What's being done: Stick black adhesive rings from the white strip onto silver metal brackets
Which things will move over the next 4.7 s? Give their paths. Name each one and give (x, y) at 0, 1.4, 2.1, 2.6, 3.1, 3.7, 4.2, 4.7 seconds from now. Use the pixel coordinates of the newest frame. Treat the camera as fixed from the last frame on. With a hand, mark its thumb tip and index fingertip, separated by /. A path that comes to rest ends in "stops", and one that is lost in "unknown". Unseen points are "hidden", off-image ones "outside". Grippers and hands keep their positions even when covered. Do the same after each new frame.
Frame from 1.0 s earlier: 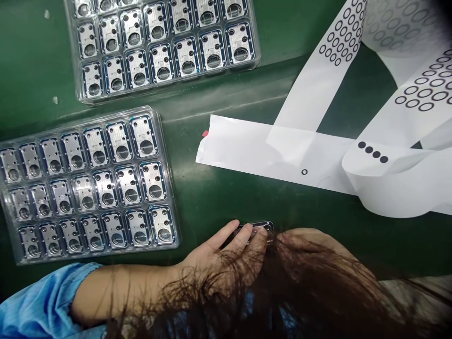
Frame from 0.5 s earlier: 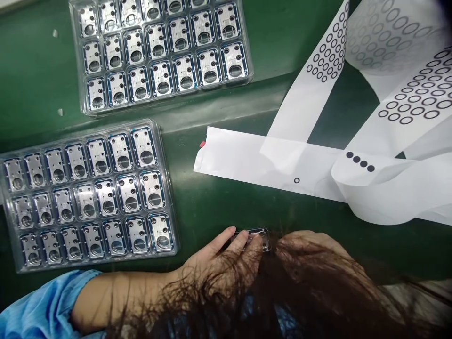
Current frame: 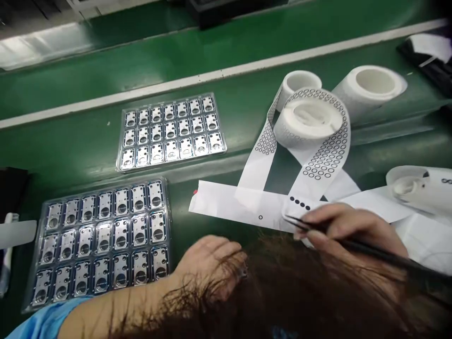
black tweezers: (360, 247) (313, 160) stops
left hand: (235, 269)/(247, 254) (278, 151)/(264, 157) (279, 151)/(265, 157) (275, 152)/(265, 155) (273, 151)/(267, 153) (276, 149)/(270, 149) stops
right hand: (302, 229)/(324, 236) (290, 151)/(293, 156) stops

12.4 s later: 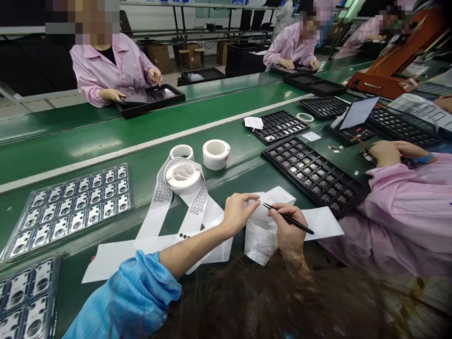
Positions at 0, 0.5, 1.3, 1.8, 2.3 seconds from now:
left hand: (258, 202)/(260, 198) (255, 207)/(257, 203) (255, 208)/(260, 203) stops

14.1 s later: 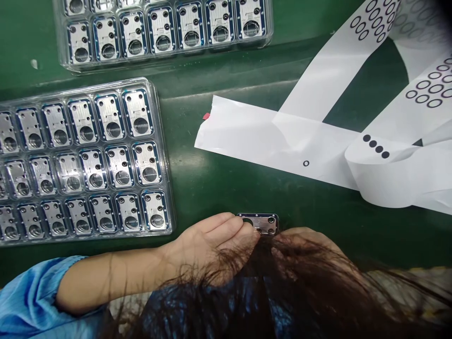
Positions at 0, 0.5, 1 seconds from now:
left hand: (236, 244)/(252, 237) (248, 241)/(255, 227) (251, 238)/(257, 223)

